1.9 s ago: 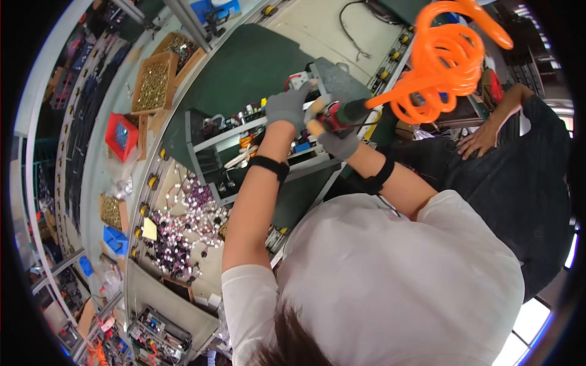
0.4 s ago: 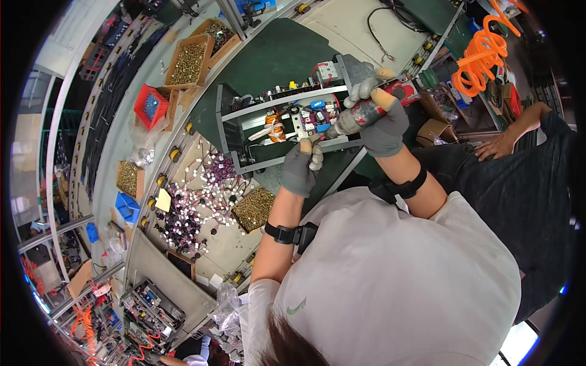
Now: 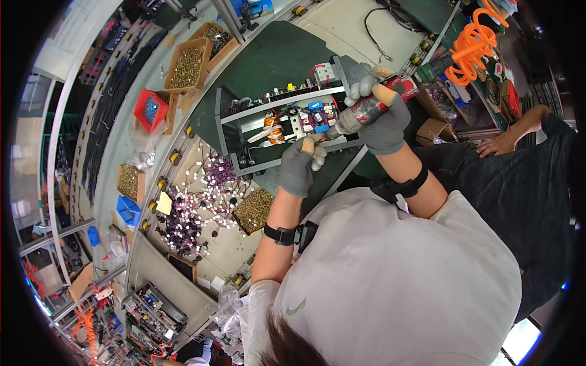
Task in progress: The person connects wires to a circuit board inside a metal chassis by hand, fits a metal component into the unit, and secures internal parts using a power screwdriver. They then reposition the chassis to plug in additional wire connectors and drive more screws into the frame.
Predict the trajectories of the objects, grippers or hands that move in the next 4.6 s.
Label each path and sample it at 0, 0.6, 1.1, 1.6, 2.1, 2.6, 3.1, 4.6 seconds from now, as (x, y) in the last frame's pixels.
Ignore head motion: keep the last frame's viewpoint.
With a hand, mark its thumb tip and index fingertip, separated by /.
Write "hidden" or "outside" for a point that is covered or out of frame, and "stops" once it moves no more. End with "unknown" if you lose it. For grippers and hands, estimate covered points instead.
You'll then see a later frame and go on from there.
red pneumatic screwdriver with orange coiled hose: (368, 110) (384, 98) (362, 84) (347, 88) (343, 90) (344, 88) (361, 85) (383, 81)
left hand: (309, 139)/(319, 135) (287, 111)/(279, 110) (290, 124)/(287, 126) (292, 119)/(293, 127) (307, 110)/(289, 90) (306, 106)/(291, 89) (289, 107)/(282, 106) (304, 112)/(299, 122)
right hand: (387, 92)/(374, 71) (399, 81)/(389, 67) (357, 77)/(358, 63) (337, 85)/(341, 69) (322, 100)/(324, 78) (320, 97)/(322, 76) (346, 83)/(350, 65) (375, 74)/(377, 61)

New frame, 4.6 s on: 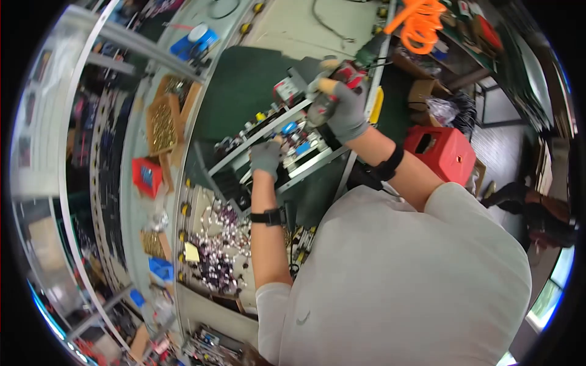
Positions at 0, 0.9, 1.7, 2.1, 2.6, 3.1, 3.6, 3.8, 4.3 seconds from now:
red pneumatic screwdriver with orange coiled hose: (339, 87) (305, 119) (293, 125) (285, 126) (274, 135) (302, 108) (334, 76) (302, 75) (318, 62)
left hand: (280, 137)/(280, 147) (276, 137)/(279, 143) (269, 139)/(260, 139) (275, 139)/(256, 130) (264, 137)/(256, 128) (261, 151)/(246, 142) (226, 190)/(217, 190) (223, 190)/(219, 191) (212, 184)/(209, 183)
right hand: (327, 84)/(325, 67) (285, 135)/(282, 111) (277, 143)/(271, 123) (271, 143)/(265, 125) (262, 153)/(255, 137) (283, 123)/(278, 99) (318, 86)/(325, 82) (293, 86)/(302, 81) (304, 76)/(307, 62)

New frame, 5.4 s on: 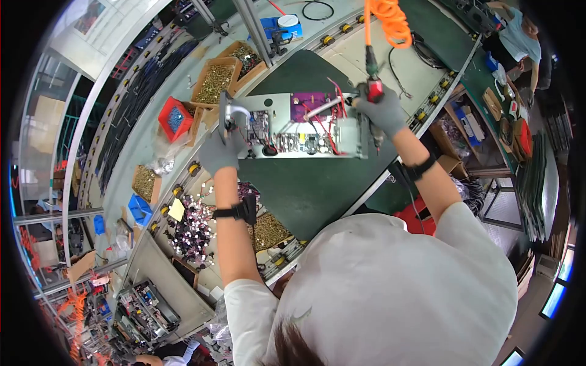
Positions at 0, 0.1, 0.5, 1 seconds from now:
red pneumatic screwdriver with orange coiled hose: (375, 96) (381, 124) (377, 197) (387, 191)
metal chassis with circuit boards: (296, 126) (295, 142) (289, 168) (294, 167)
left hand: (227, 134)/(220, 134) (226, 160)/(217, 160) (235, 203)/(229, 202) (235, 209)/(227, 209)
right hand: (357, 105)/(366, 98) (359, 132)/(368, 113) (356, 197)/(367, 172) (363, 199)/(374, 171)

